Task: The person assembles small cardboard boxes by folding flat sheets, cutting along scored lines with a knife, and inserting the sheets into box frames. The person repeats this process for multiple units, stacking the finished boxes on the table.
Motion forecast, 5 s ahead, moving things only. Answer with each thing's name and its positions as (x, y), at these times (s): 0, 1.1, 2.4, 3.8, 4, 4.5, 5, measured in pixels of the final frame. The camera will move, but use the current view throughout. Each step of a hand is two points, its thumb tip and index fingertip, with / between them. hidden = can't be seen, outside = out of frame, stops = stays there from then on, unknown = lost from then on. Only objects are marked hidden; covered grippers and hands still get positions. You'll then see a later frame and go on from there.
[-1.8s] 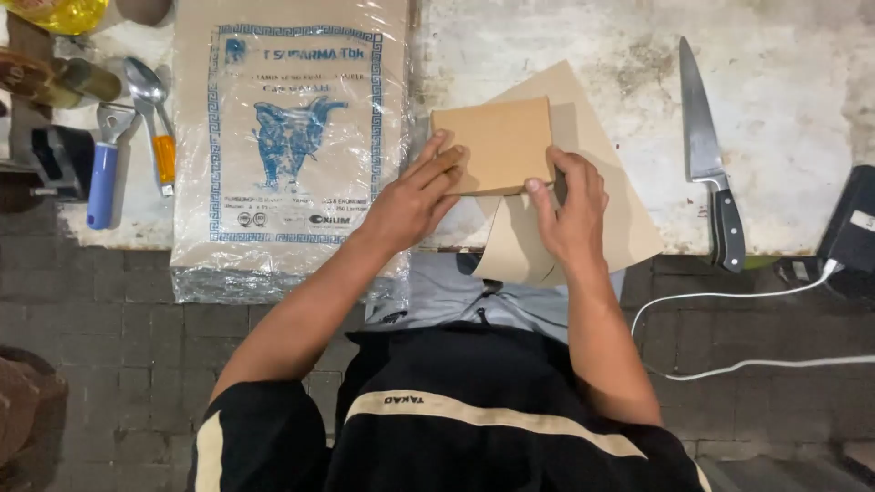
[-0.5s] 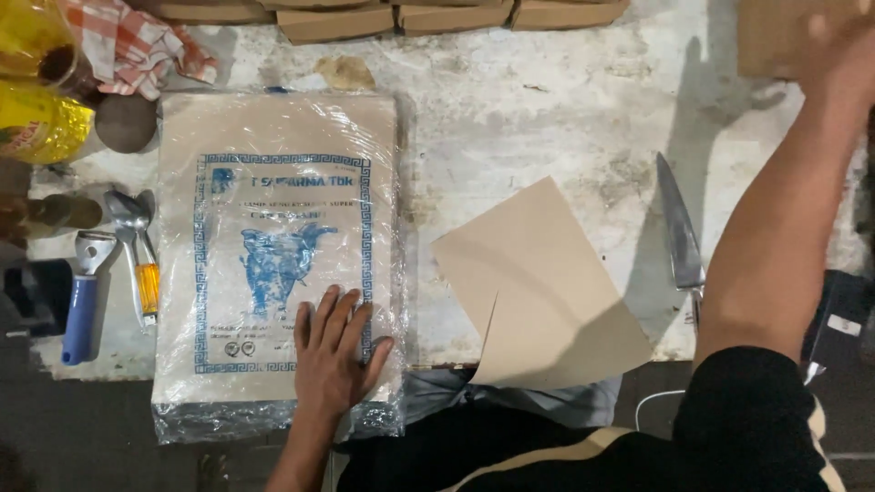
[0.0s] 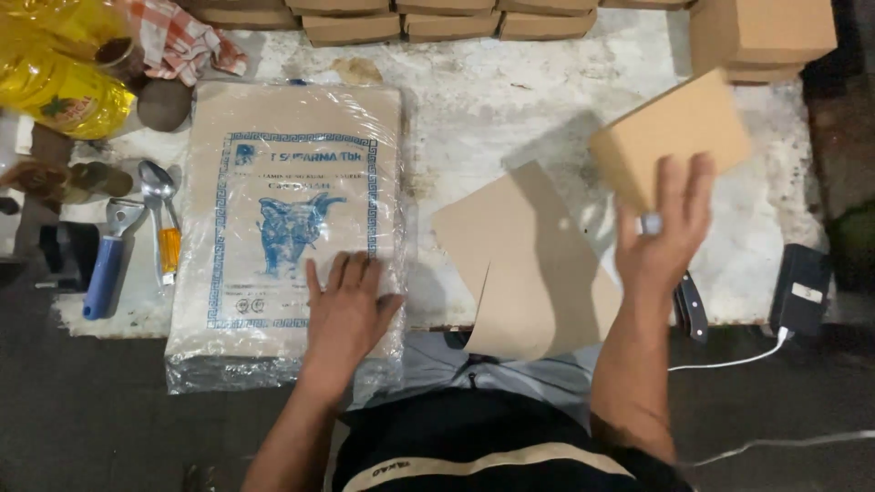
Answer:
small brown cardboard box: (673, 139) (549, 261) (538, 264) (540, 251) (541, 250) (548, 250) (543, 258)
small brown paper liner: hidden hidden (422, 295) (528, 273) (535, 270) (542, 277) (541, 274)
left hand: (404, 299)/(384, 258) (514, 202)/(502, 220) (380, 330)/(381, 312) (496, 315)/(491, 300) (495, 317)/(496, 300) (516, 312)/(506, 281) (501, 212)/(492, 168)
right hand: (627, 200)/(674, 158) (562, 308)/(604, 289) (557, 325)/(579, 301) (542, 328)/(577, 298) (545, 325)/(575, 293) (562, 329)/(581, 283) (559, 311)/(630, 282)

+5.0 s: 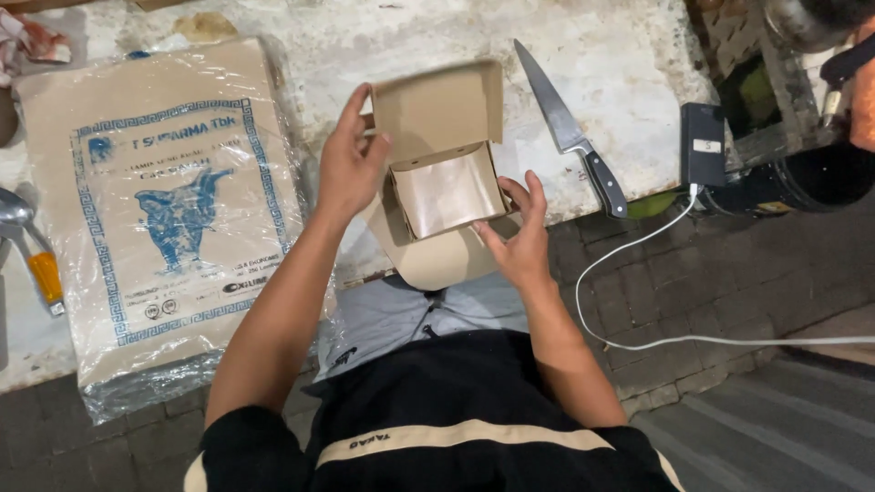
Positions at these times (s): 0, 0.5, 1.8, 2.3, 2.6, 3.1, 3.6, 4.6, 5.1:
small brown cardboard box: (444, 175) (451, 190) outside hidden hidden hidden hidden hidden hidden
large brown paper sheet: (437, 254) (437, 254) (437, 254) (437, 254) (437, 254) (437, 254) (430, 187) (423, 190) (410, 175)
left hand: (388, 138)/(366, 96) (426, 250)/(430, 216) (321, 180)/(296, 144) (319, 175)/(305, 152) (316, 173)/(302, 153) (350, 197)/(341, 172) (426, 294)/(436, 274) (424, 279)/(425, 269) (384, 233)/(396, 225)
right hand: (478, 224)/(531, 174) (494, 228)/(542, 180) (529, 26)/(544, 32) outside outside (502, 174)/(517, 137) (529, 191)/(542, 162) (517, 197)/(534, 165) (518, 208)/(516, 178)

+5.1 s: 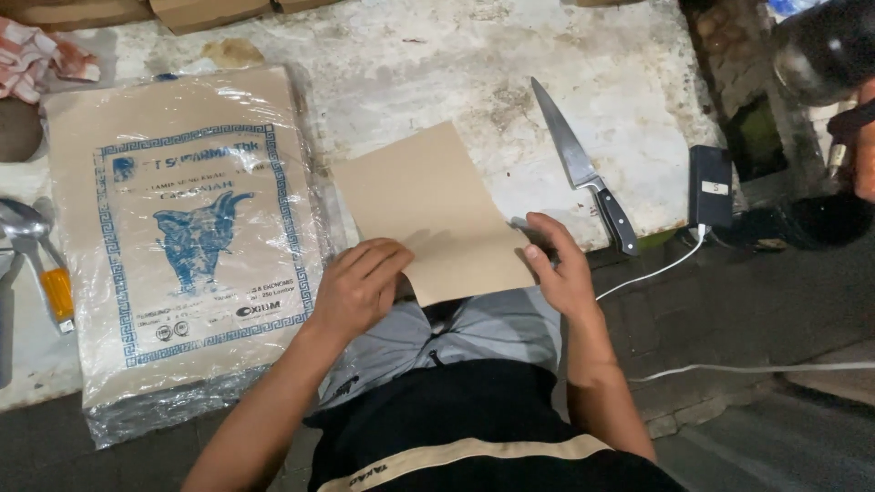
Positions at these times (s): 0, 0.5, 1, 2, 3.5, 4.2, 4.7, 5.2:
large brown paper sheet: (431, 215) (451, 190) (432, 189) (448, 192) (438, 193) (436, 186) stops
left hand: (400, 268)/(411, 260) (343, 186)/(344, 164) (336, 184)/(339, 178) (440, 323)/(439, 278) (386, 228)/(385, 229) (381, 204)/(372, 208) (380, 201)/(372, 208) (390, 203)/(383, 182)
right hand: (531, 247)/(530, 217) (526, 242)/(563, 186) (522, 232)/(533, 199) (527, 234)/(535, 211) (505, 236)/(516, 240) (493, 223)/(515, 236) stops

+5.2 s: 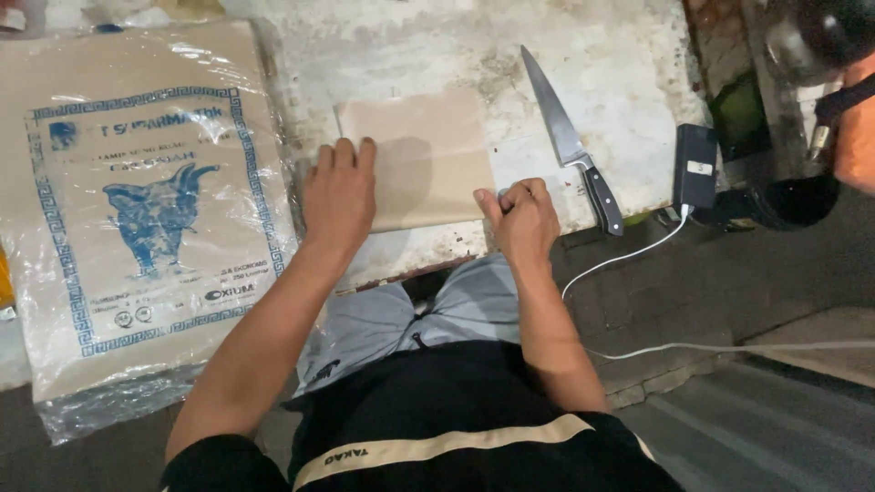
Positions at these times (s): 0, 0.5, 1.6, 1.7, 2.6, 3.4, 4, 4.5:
large brown paper sheet: (417, 159) (411, 169) (412, 177) stops
left hand: (370, 177)/(362, 154) (417, 226)/(416, 195) (416, 243)/(392, 202) (415, 244)/(393, 205) (418, 249)/(394, 201) (409, 261)/(389, 201) (436, 241)/(403, 185) (398, 266)/(368, 209)
right hand: (480, 198)/(505, 214) (478, 197)/(505, 211) (490, 198)/(509, 211) (488, 201)/(509, 211) (465, 215)/(483, 190) (509, 209)/(512, 167) (438, 237)/(449, 192) (509, 211)/(529, 173)

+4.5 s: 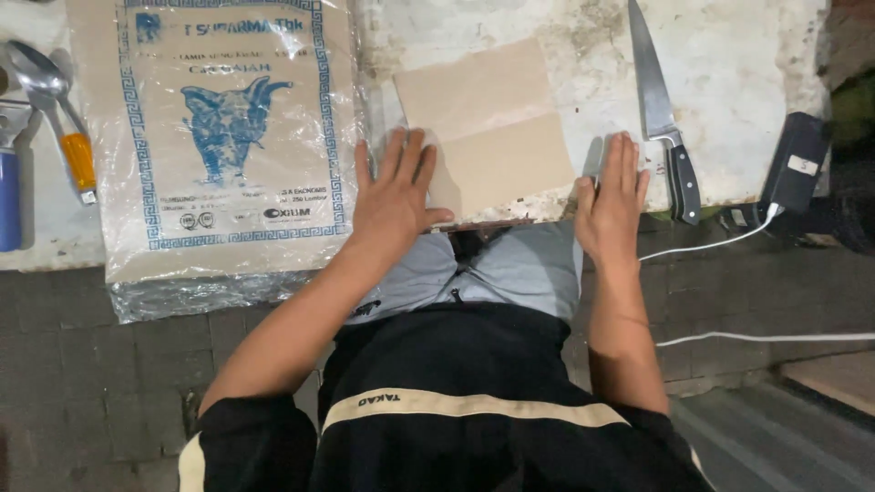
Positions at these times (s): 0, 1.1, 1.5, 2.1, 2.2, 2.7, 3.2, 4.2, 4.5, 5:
large brown paper sheet: (484, 130) (522, 138) (506, 120) (523, 89) (518, 96) (526, 88) (525, 123) (512, 130) (508, 134) (513, 128)
black-handled kitchen knife: (662, 116) (660, 126) (659, 219) (619, 264) (605, 269) (590, 250) (584, 222) (566, 219) stops
left hand: (455, 215)/(434, 152) (510, 222)/(524, 184) (521, 191)/(510, 193) (552, 132)/(562, 133) (553, 134)/(564, 133) (553, 144)/(562, 144) (573, 181)/(580, 135) (576, 172)/(585, 115) stops
right hand: (581, 177)/(612, 138) (658, 191)/(681, 172) (619, 293)/(645, 260) (600, 329)/(614, 305) (596, 329)/(606, 304) (593, 313)/(595, 293) (579, 285)/(582, 261) (543, 275)/(537, 263) (548, 266)/(538, 261) (552, 270)/(543, 267)

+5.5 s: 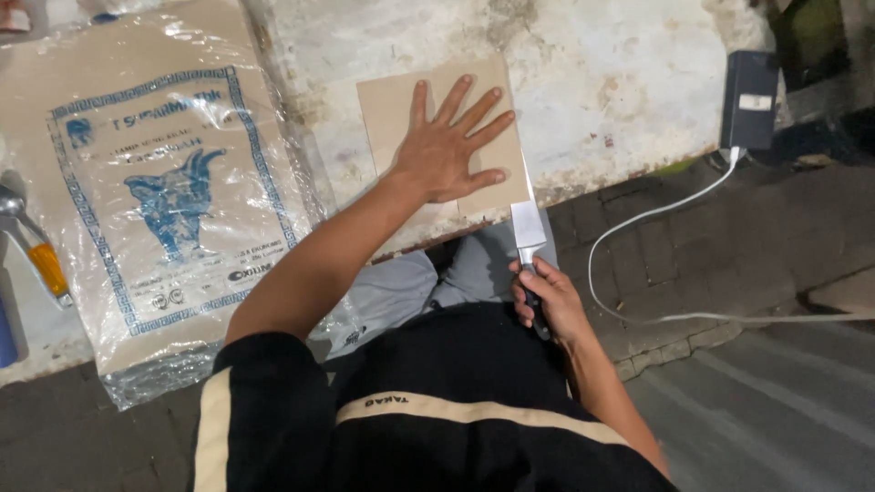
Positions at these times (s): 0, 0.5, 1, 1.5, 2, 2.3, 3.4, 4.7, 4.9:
large brown paper sheet: (442, 141) (448, 165) (447, 166) (443, 165) (446, 163) (447, 167) (443, 171) (430, 155) (430, 155)
black-handled kitchen knife: (526, 219) (518, 235) (527, 221) (524, 195) (527, 192) (528, 196) (576, 109) (573, 86) (573, 86)
left hand: (508, 177)/(513, 113) (514, 186)/(519, 122) (513, 186)/(516, 120) (511, 186)/(516, 121) (512, 186)/(516, 124) (515, 185)/(502, 110) (469, 150)/(465, 67) (447, 122)/(428, 69) (443, 120)/(425, 69)
right hand: (521, 274)/(511, 270) (505, 271)/(499, 269) (510, 261)/(503, 258) (507, 246)/(500, 245) (509, 244)/(502, 241) (510, 243)/(501, 240) (599, 163)/(611, 118) outside outside

